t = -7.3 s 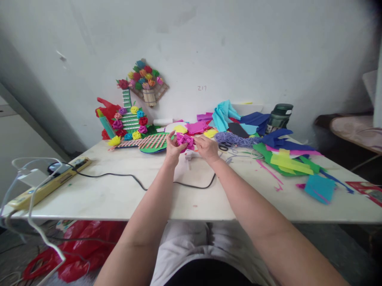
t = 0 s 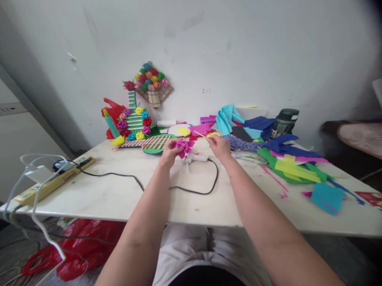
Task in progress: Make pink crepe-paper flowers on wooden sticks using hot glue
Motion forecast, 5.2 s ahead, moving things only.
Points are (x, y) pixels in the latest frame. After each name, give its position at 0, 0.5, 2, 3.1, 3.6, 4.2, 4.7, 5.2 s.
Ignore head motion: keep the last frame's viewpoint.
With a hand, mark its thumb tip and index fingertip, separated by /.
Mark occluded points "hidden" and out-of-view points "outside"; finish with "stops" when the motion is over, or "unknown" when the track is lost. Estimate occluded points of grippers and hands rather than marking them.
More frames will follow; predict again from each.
thin wooden stick: (203, 136) (197, 141) stops
right hand: (207, 139)/(207, 139) (201, 141)/(202, 142) (199, 144)/(202, 146) stops

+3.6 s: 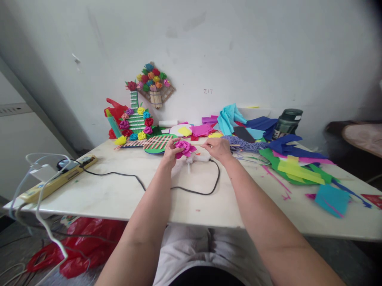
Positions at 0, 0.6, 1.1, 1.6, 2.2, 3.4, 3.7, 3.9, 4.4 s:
pink crepe-paper flower: (186, 149) (186, 148) (186, 148) (182, 146) (185, 146) (195, 153) (195, 154) (196, 156) (196, 159)
left hand: (184, 149)/(179, 140) (184, 149)/(180, 140) (184, 149)/(181, 140) (182, 147)/(177, 138) (185, 146)/(179, 141) (193, 154)/(192, 142) (194, 155)/(195, 144) (193, 150)/(194, 147) (195, 154)/(193, 148)

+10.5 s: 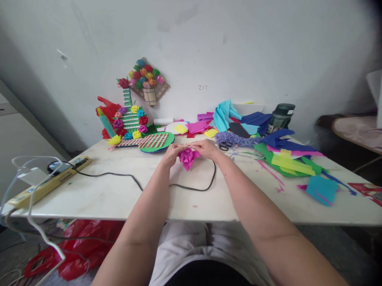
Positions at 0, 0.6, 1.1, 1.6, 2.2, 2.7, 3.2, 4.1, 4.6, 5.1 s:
left hand: (188, 148)/(188, 151) (189, 149)/(187, 152) (189, 147)/(185, 151) (189, 149)/(187, 152) (188, 148)/(187, 151) (191, 154)/(189, 149) (192, 155)/(190, 148) (192, 157)/(191, 147) (192, 156)/(190, 148) (192, 153)/(190, 148)

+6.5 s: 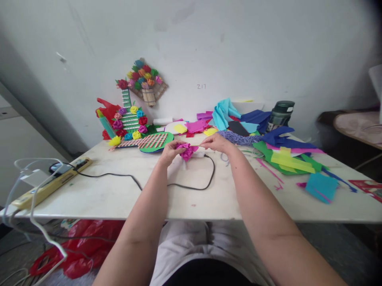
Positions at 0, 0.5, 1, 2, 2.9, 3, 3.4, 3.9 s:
thin wooden stick: (201, 144) (209, 140) (203, 142) (195, 144) (193, 148) (192, 148) (191, 147) (190, 144)
left hand: (188, 149)/(186, 144) (187, 149)/(185, 143) (188, 150)/(186, 145) (191, 153)/(190, 147) (186, 148)/(189, 149) stops
right hand: (202, 146)/(200, 148) (209, 141)/(208, 143) (200, 145)/(197, 142) (197, 146)/(192, 143) (194, 147)/(189, 146) (193, 147)/(188, 147) (192, 148)/(187, 147) (191, 146)/(186, 144)

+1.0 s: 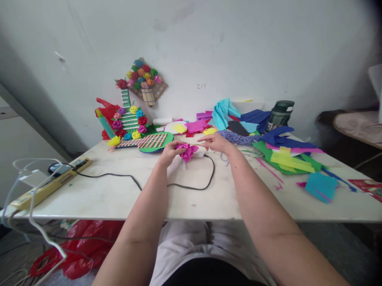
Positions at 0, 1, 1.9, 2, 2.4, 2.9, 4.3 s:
thin wooden stick: (202, 141) (195, 144) (193, 148) stops
right hand: (200, 145)/(197, 142) (197, 146)/(192, 143) (194, 147)/(189, 146) (193, 147)/(188, 147) (192, 148)/(187, 147) (190, 146)/(186, 144) (190, 149)/(189, 149)

